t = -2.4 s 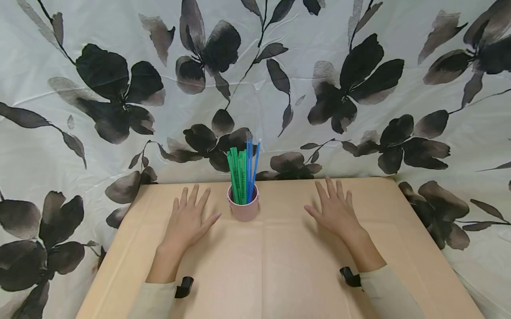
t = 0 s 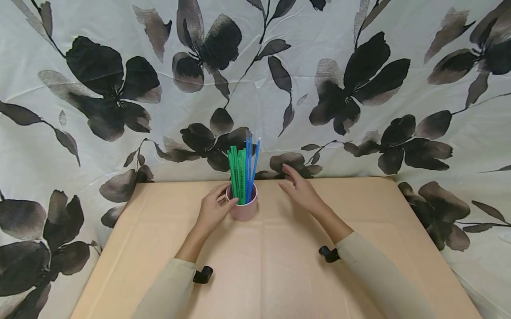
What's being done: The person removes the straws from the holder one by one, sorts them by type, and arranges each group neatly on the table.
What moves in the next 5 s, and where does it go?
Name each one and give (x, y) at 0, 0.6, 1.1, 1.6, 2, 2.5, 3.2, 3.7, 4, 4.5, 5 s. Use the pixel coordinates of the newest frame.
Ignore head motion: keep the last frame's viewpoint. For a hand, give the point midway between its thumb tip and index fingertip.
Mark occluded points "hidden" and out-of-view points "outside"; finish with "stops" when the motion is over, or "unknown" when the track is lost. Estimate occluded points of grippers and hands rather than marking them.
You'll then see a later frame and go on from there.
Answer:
blue wrapped straw: (255, 168) (255, 168) (255, 170) (255, 168) (258, 164) (269, 155) (290, 179) (281, 205) (274, 218) (267, 236) (267, 242)
right hand: (280, 173) (259, 165) (253, 162) (253, 159) (258, 150) (273, 134) (296, 155) (283, 180) (275, 192) (265, 207) (266, 213)

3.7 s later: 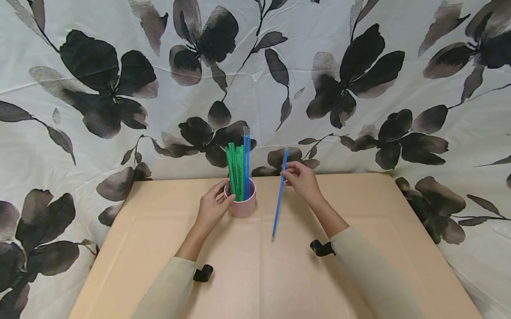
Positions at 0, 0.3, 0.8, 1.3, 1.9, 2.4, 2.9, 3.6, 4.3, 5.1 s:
blue wrapped straw: (280, 193) (274, 207) (267, 225) (267, 231) (266, 233) (265, 230) stops
blue wrapped straw: (248, 165) (248, 165) (248, 165) (248, 165) (248, 165) (248, 165) (248, 165) (248, 165) (248, 165) (254, 154)
right hand: (281, 170) (273, 183) (265, 199) (265, 204) (266, 206) (265, 204) (264, 190) (250, 158) (246, 156) (253, 142)

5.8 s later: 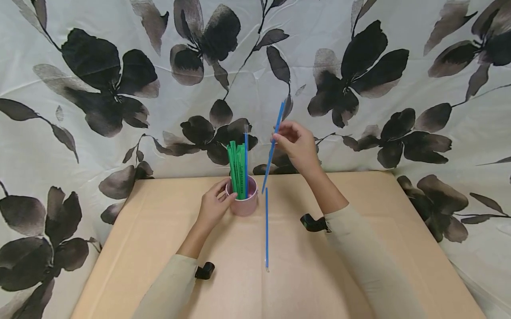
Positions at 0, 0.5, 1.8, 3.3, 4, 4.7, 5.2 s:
blue wrapped straw: (273, 146) (283, 170) (278, 215) (274, 227) stops
right hand: (273, 132) (283, 152) (275, 193) (271, 205) (271, 206) (268, 181) (253, 156)

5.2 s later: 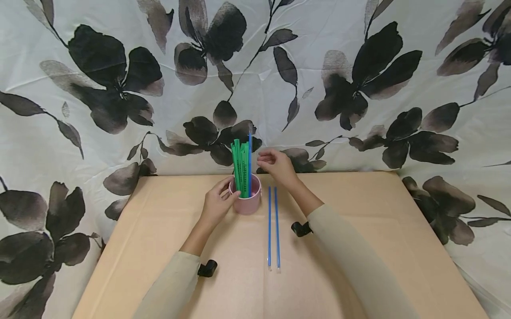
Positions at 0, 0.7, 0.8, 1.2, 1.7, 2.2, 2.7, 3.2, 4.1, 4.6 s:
blue wrapped straw: (250, 164) (250, 164) (250, 165) (253, 165) (254, 165) (263, 156) (280, 147) (295, 156) (297, 194) (292, 212)
right hand: (256, 159) (247, 155) (247, 155) (250, 157) (252, 155) (262, 142) (285, 129) (297, 139) (295, 173) (289, 193)

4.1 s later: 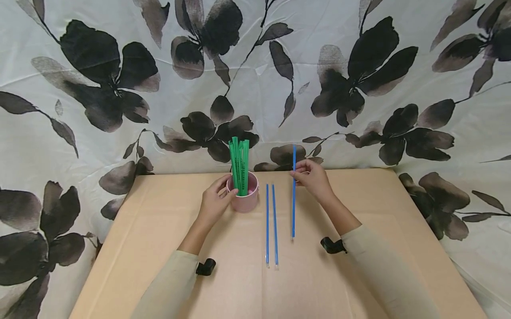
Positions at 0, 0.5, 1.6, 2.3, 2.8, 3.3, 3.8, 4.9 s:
blue wrapped straw: (294, 192) (289, 210) (291, 213) (288, 218) (284, 225) (284, 227) (285, 217) (285, 217)
right hand: (292, 171) (286, 191) (281, 195) (280, 198) (279, 202) (280, 202) (268, 183) (244, 152)

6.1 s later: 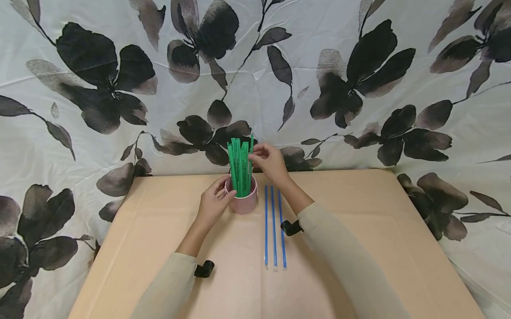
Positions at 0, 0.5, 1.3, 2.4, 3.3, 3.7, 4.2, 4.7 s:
green wrapped straw: (251, 163) (262, 151) (288, 172) (289, 227) (289, 226) (288, 227) (290, 231) (290, 232)
right hand: (248, 153) (262, 136) (292, 154) (288, 205) (284, 205) (285, 205) (285, 206) (269, 185)

